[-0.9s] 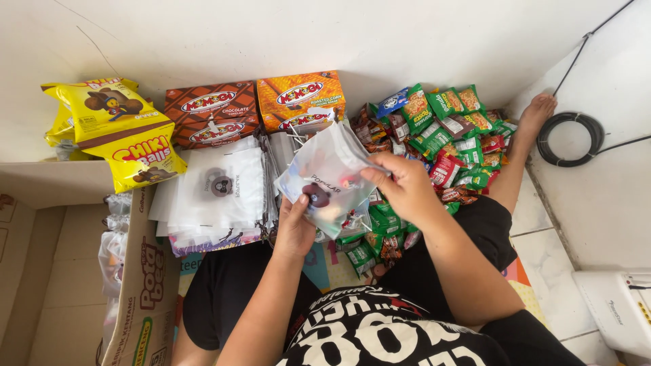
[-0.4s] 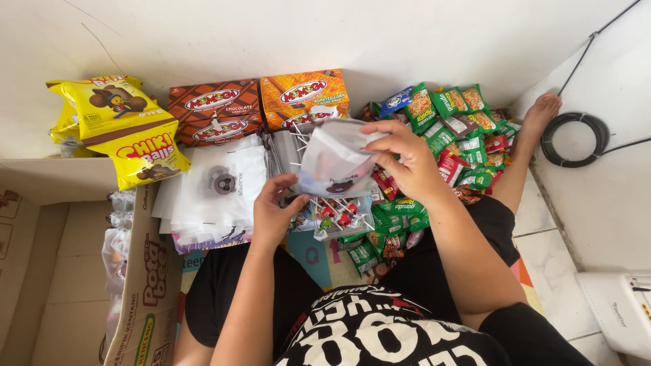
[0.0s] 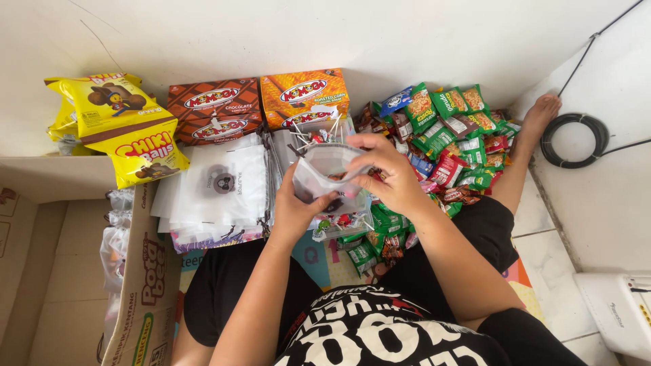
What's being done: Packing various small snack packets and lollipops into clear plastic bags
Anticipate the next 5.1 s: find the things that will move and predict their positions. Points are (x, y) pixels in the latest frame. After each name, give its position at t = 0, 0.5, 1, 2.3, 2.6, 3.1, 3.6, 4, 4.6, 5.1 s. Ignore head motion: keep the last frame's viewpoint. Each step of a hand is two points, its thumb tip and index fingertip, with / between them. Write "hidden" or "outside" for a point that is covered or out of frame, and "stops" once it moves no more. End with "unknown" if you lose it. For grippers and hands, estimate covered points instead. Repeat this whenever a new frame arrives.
translucent drawstring bag with bear print: (328, 175) (335, 178) (338, 190) (350, 190) (348, 191) (347, 187) (355, 174) (348, 179) (346, 175) (345, 171)
red lollipop with white stick: hidden hidden (349, 192) (393, 177) (367, 167) (361, 180) (351, 172) hidden hidden hidden
left hand: (338, 195)/(308, 160) (337, 195)/(319, 181) (335, 207)/(325, 179) (335, 202)/(332, 183) (336, 203)/(336, 184) (340, 202)/(334, 180) (333, 192)/(328, 185) (319, 181)/(310, 178) (285, 169)/(285, 165) (252, 170)/(250, 169)
right hand: (350, 179)/(347, 167) (348, 204)/(350, 168) (351, 192)/(352, 175) (416, 166)/(420, 172) (382, 167)/(385, 170) (374, 171)/(372, 174) (364, 194)/(367, 157) (379, 175)/(391, 176) (398, 152)/(398, 146) (437, 132)/(438, 125)

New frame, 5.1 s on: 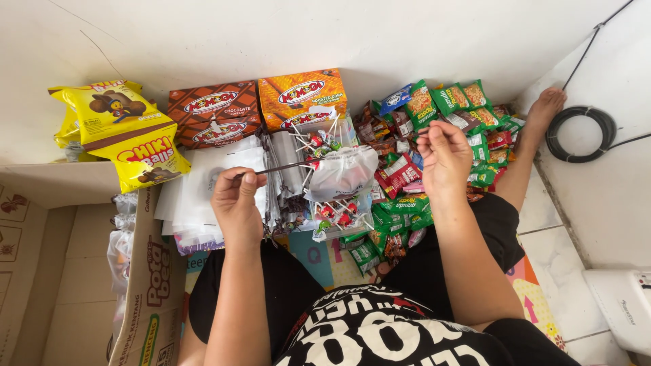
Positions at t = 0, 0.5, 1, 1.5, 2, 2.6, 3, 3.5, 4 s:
translucent drawstring bag with bear print: (342, 172) (335, 185) (348, 188) (353, 207) (327, 175) (329, 174) (327, 181) (345, 193) (348, 190)
left hand: (249, 173)/(247, 172) (327, 219)/(299, 161) (353, 219)/(338, 191) (355, 224)/(342, 213) (334, 181)/(319, 185) (300, 177)/(312, 189) (298, 173)/(290, 155) (346, 216)/(334, 216) (349, 232)/(337, 216)
right hand: (434, 130)/(435, 123) (340, 175)/(343, 167) (347, 162)/(357, 143) (333, 172)/(349, 166) (337, 217)/(336, 177) (349, 183)/(348, 186) (345, 189)/(343, 187) (365, 154)/(364, 159) (364, 149)/(370, 146)

